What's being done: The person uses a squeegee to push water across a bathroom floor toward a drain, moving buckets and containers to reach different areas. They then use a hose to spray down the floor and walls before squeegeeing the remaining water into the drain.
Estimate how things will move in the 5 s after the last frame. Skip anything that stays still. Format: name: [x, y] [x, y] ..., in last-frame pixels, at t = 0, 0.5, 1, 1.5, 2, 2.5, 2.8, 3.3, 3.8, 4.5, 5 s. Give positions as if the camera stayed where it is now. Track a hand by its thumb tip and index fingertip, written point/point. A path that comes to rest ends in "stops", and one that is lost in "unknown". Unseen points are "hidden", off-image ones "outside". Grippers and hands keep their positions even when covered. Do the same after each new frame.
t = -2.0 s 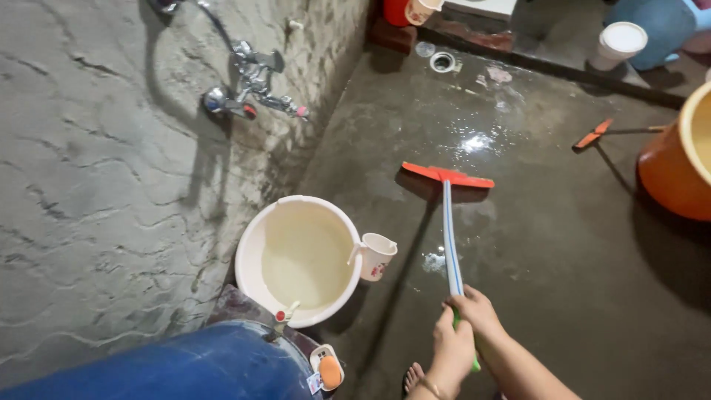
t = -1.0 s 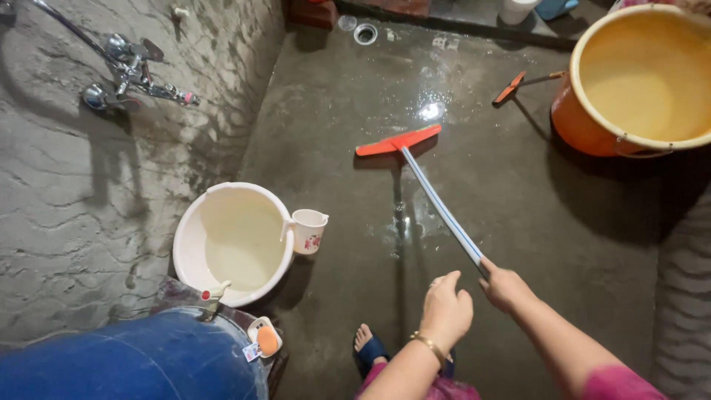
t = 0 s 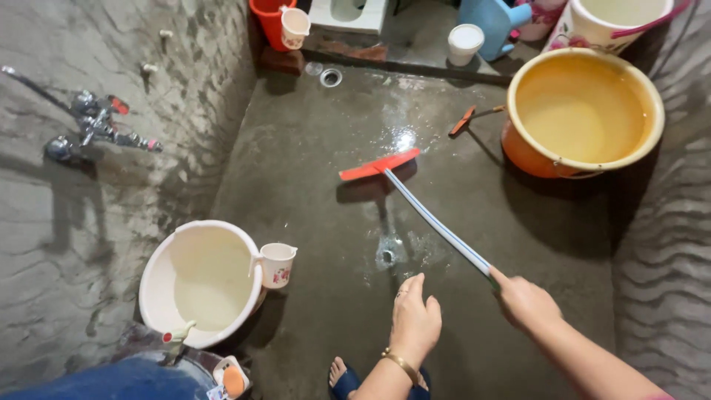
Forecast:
long-handled squeegee with orange head and green grip: [433, 222] [442, 200] [460, 234] [487, 251] [486, 231] [526, 248] [529, 250] [489, 240] [464, 254] [405, 280] [364, 277]
left hand: [432, 296]/[420, 274] [448, 292]/[434, 265] [440, 288]/[430, 256] [443, 288]/[433, 253] [535, 313]/[519, 273] [568, 311]/[551, 268] [563, 325]/[543, 280] [528, 338]/[507, 294] [451, 335]/[430, 295] [378, 367]/[357, 326] [331, 391]/[308, 351]
right hand: [495, 292]/[491, 268] [496, 271]/[493, 248] [543, 310]/[523, 287] [574, 336]/[559, 308] [571, 303]/[553, 281] [623, 319]/[599, 300] [617, 320]/[600, 290] [552, 303]/[540, 284] [534, 325]/[526, 308] [464, 356]/[460, 334] [408, 333]/[410, 329]

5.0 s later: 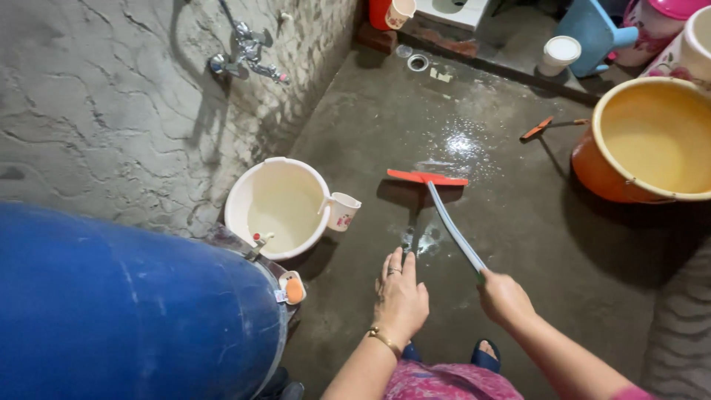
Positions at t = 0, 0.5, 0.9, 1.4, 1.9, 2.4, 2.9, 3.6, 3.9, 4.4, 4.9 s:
long-handled squeegee with orange head and green grip: [450, 224] [418, 189] [406, 191] [409, 195] [420, 188] [412, 185] [404, 142] [402, 128] [414, 117] [410, 135] [425, 140]
left hand: [423, 288]/[409, 255] [414, 284]/[397, 254] [424, 243]/[400, 229] [420, 260]/[419, 240] [421, 268]/[419, 243] [406, 253]/[404, 232] [393, 186]/[392, 187] [390, 185]/[390, 169] [420, 163]/[416, 151] [408, 181]/[405, 192] [422, 206]/[418, 190]
right hand: [479, 278]/[479, 278] [428, 230]/[426, 228] [426, 237]/[422, 228] [512, 242]/[517, 216] [568, 225]/[573, 195] [561, 210]/[566, 181] [519, 157]/[525, 125] [505, 136]/[517, 100] [501, 133]/[508, 96] [538, 142]/[542, 101] [580, 179]/[589, 137]

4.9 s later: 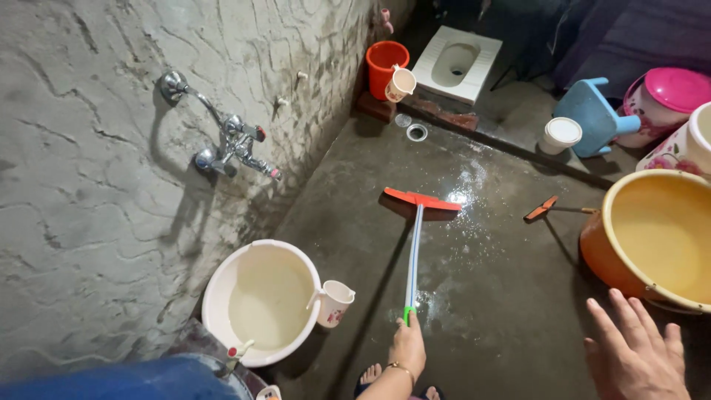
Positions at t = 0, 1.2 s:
left hand: [411, 332]/[406, 309] [427, 310]/[423, 298]
right hand: [591, 345]/[597, 302] [557, 332]/[565, 289]

